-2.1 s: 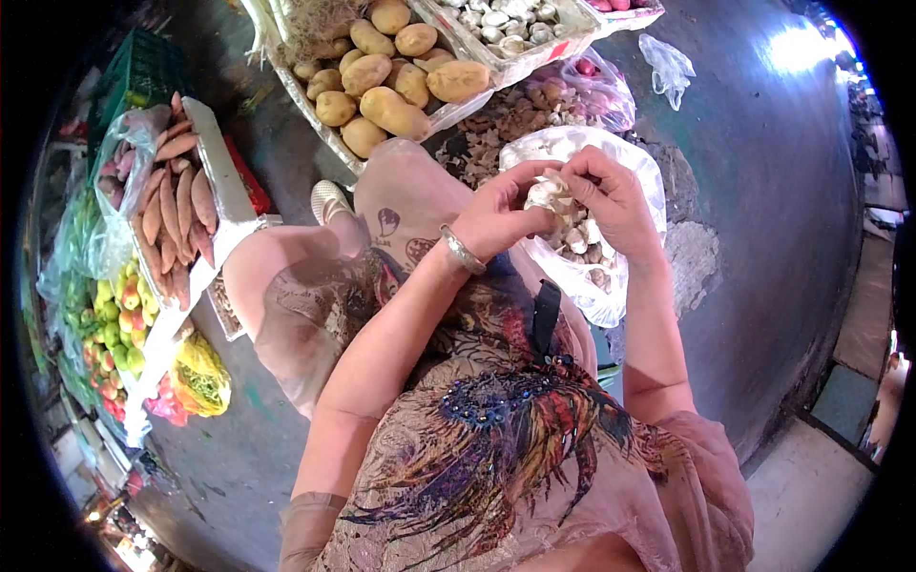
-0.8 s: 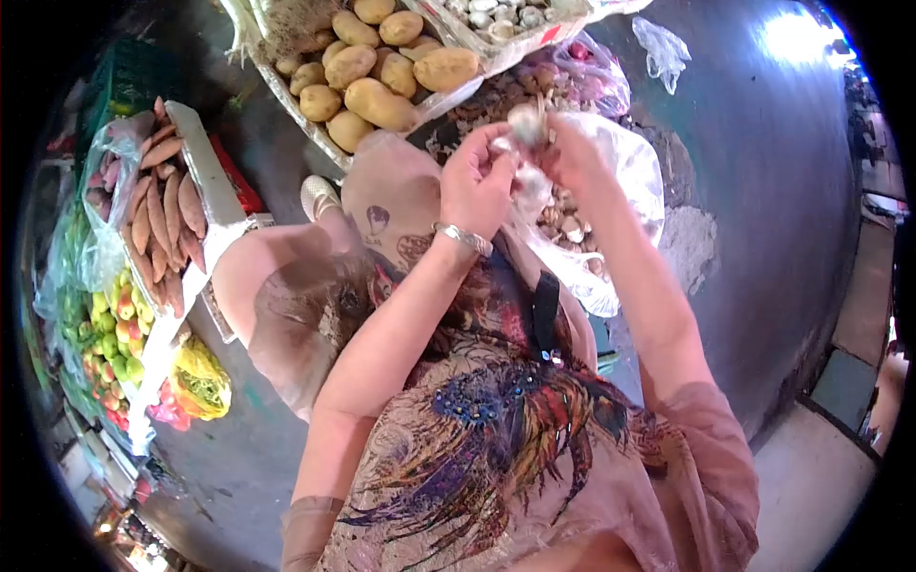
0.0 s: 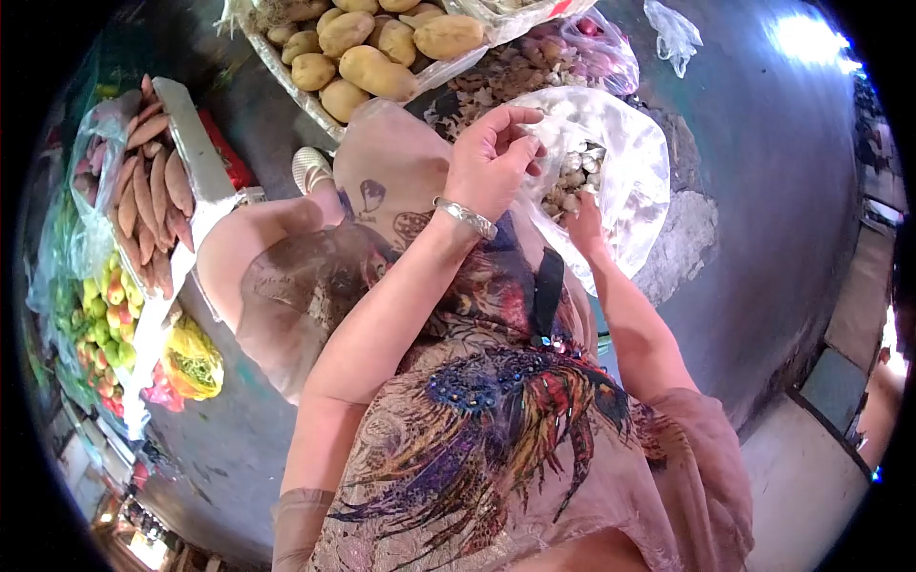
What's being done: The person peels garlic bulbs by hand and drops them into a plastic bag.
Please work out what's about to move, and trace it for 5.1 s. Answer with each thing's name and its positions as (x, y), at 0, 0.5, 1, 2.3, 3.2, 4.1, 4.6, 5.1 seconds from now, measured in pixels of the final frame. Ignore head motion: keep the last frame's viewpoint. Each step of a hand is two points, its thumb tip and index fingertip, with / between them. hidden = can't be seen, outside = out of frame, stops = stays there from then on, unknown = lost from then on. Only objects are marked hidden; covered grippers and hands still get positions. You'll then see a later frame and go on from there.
white garlic bulb: hidden hidden hidden hidden (566, 172) (555, 146) (550, 142) (537, 124)
left hand: (535, 138)/(542, 119) (571, 176)/(564, 127) (541, 133)/(548, 121) (524, 129)/(522, 105) (534, 143)/(537, 117) (550, 141)/(558, 118) (517, 120)/(527, 121) (537, 120)/(535, 97)
right hand: (570, 212)/(578, 192) (598, 148)/(571, 146) (582, 137)/(564, 128) (628, 54)/(590, 40) (583, 182)/(579, 156) (580, 120)/(556, 115) (582, 130)/(562, 106) (559, 135)/(562, 102)

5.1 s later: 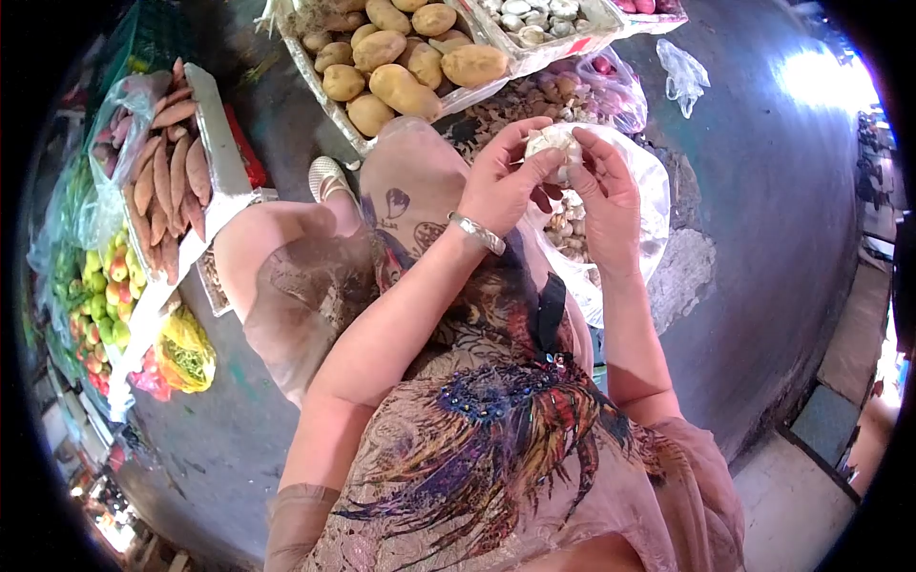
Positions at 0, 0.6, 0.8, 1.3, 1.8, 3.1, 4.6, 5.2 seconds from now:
white garlic bulb: (552, 153) (555, 156) (558, 163) (563, 179) (555, 172) (555, 172) (565, 202) hidden
left hand: (553, 149)/(552, 128) (569, 178)/(561, 123) (566, 182)/(559, 135) (569, 202)/(562, 142) (563, 191)/(558, 141) (543, 191)/(553, 120) (556, 166)/(558, 170) (532, 149)/(539, 132)
right hand: (571, 164)/(576, 135) (578, 149)/(567, 134) (585, 146)/(573, 140) (572, 161)/(571, 156) (561, 168)/(555, 161) (580, 147)/(567, 131) (580, 154)/(552, 159) (600, 77)/(577, 72)

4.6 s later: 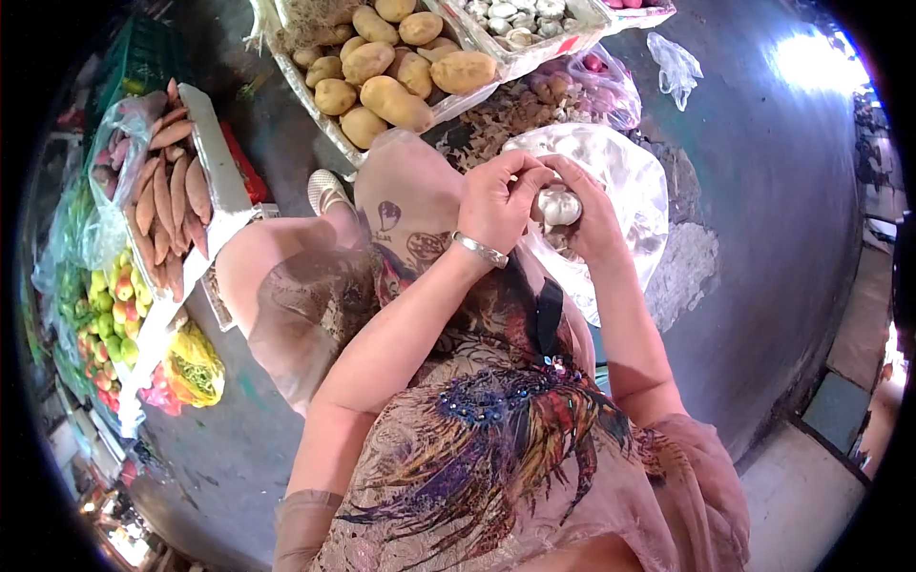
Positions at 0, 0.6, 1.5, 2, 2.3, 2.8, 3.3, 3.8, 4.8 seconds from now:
white garlic bulb: hidden hidden hidden (568, 218) (567, 184) (569, 179) (572, 162) (551, 166) (553, 168)
left hand: (545, 170)/(548, 174) (521, 155)/(527, 137) (537, 163)/(546, 151) (541, 171)/(546, 154) (575, 206)/(569, 167) (552, 193)/(560, 164) (545, 147)/(544, 131) (557, 184)/(553, 137) (555, 178)/(556, 147)
right hand: (570, 156)/(543, 162) (588, 76)/(565, 73) (603, 265)/(626, 250) (571, 226)/(574, 202) (594, 177)/(573, 174) (581, 174)/(563, 164) (582, 183)/(589, 144) (569, 179)/(573, 147) (568, 159)/(559, 155)

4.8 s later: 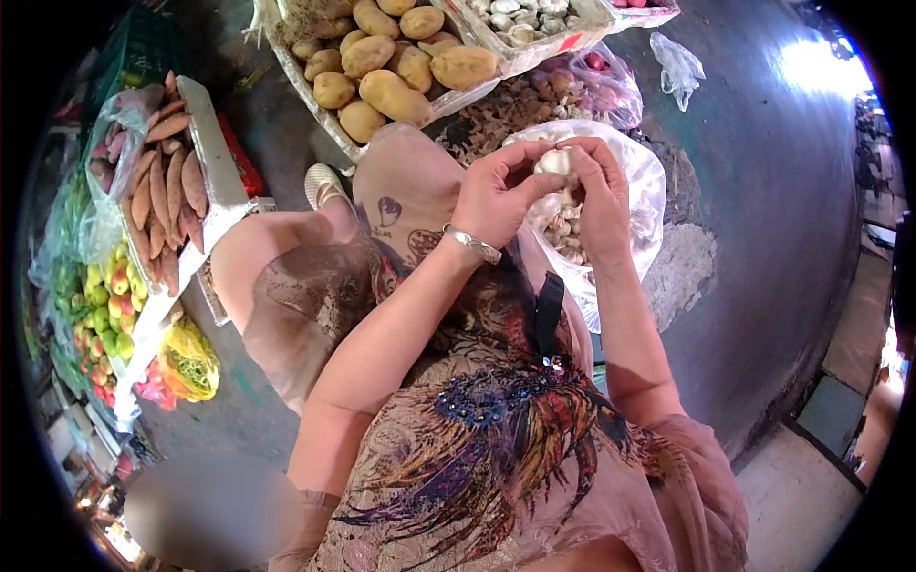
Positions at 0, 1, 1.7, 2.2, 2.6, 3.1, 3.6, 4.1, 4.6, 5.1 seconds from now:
left hand: (556, 177)/(558, 145) (528, 153)/(533, 142) (541, 163)/(548, 153) (549, 166)/(556, 158) (549, 169)/(557, 160) (561, 190)/(547, 150) (566, 190)/(569, 147) (551, 162)/(556, 156) (549, 151)/(557, 155) (512, 127)/(539, 141)
right hand: (570, 157)/(560, 153) (596, 94)/(570, 89) (624, 221)/(626, 208) (605, 235)/(615, 213) (602, 235)/(610, 215) (586, 172)/(566, 190) (600, 152)/(581, 159) (591, 157)/(563, 156) (576, 146)/(572, 168) (573, 160)/(568, 140)

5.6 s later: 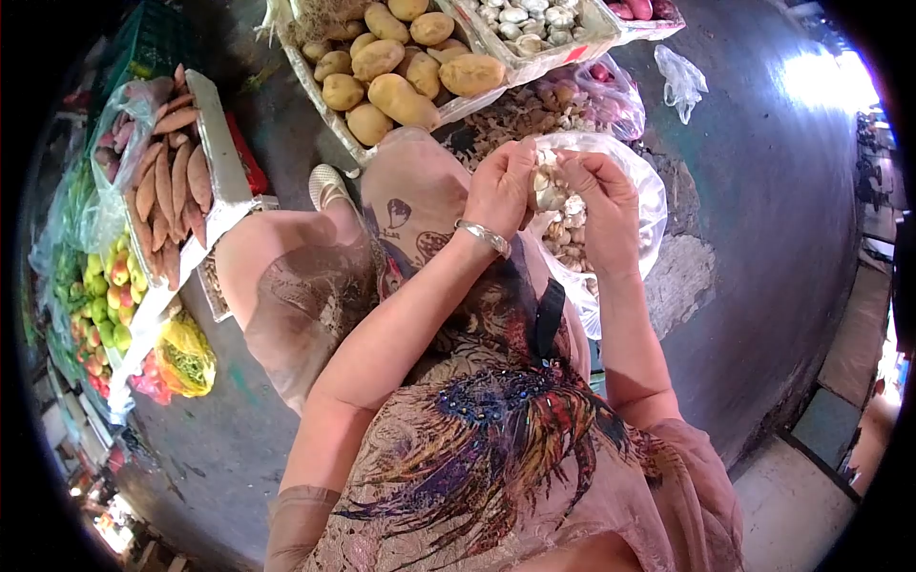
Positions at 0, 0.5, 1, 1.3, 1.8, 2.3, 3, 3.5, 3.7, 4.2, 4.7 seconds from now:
large white garlic bulb: (548, 182) (544, 171) (574, 175) (572, 180) (564, 190) (574, 182) (572, 175) (563, 155) (558, 156) (552, 168) (549, 169)
left hand: (527, 143)/(539, 159) (516, 137)/(537, 155) (531, 155)/(535, 155) (558, 180)/(552, 158) (547, 176)/(548, 176) (556, 174)/(551, 157) (549, 177)/(553, 147) (539, 148)/(542, 136) (537, 149)/(545, 133) (557, 167)/(550, 141) (524, 139)/(536, 147)
right hand: (570, 167)/(565, 161) (564, 167)/(566, 132) (579, 164)/(555, 151) (581, 167)/(554, 151) (577, 177)/(551, 165) (585, 166)/(563, 151) (593, 151)/(564, 138) (549, 172)/(562, 132) (559, 162)/(562, 131) (572, 142)/(562, 138) (540, 179)/(551, 134)

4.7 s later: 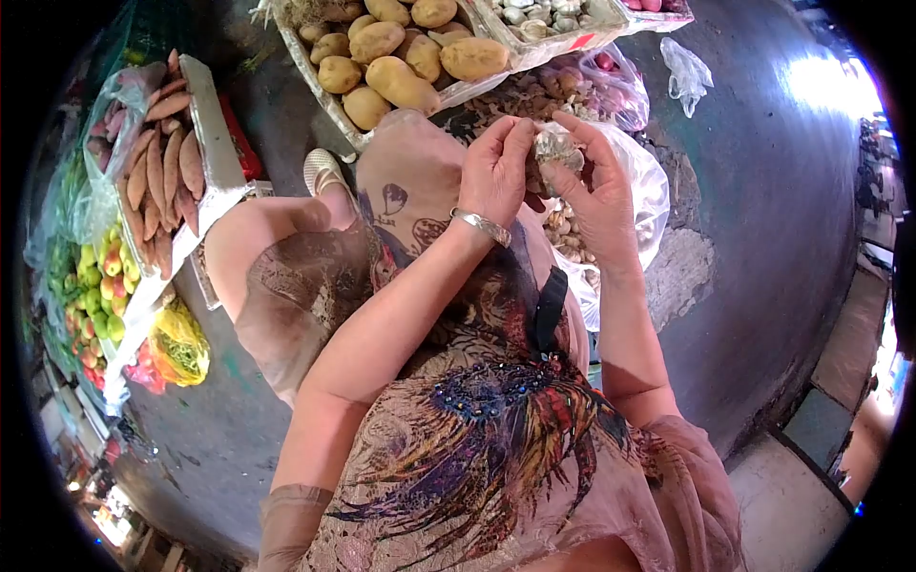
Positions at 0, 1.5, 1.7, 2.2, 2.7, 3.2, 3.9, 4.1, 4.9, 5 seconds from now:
large white garlic bulb: (555, 159) (563, 155) (566, 173) (564, 236) (559, 104) (562, 164) hidden hidden hidden hidden
left hand: (530, 126)/(543, 135) (550, 139)/(544, 108) (535, 132)/(516, 100) (537, 144)/(539, 119) (545, 150)/(550, 126) (549, 152)/(556, 132) (555, 155)/(564, 137) (557, 157)/(565, 143) stops
right hand: (546, 169)/(559, 122) (586, 133)/(563, 106) (587, 144)/(562, 119) (570, 217)/(559, 215) (576, 85)/(566, 84) (563, 146)/(556, 145) (566, 184)/(558, 176) (585, 205)/(595, 195) (582, 212)/(598, 193) (570, 214)/(590, 194)

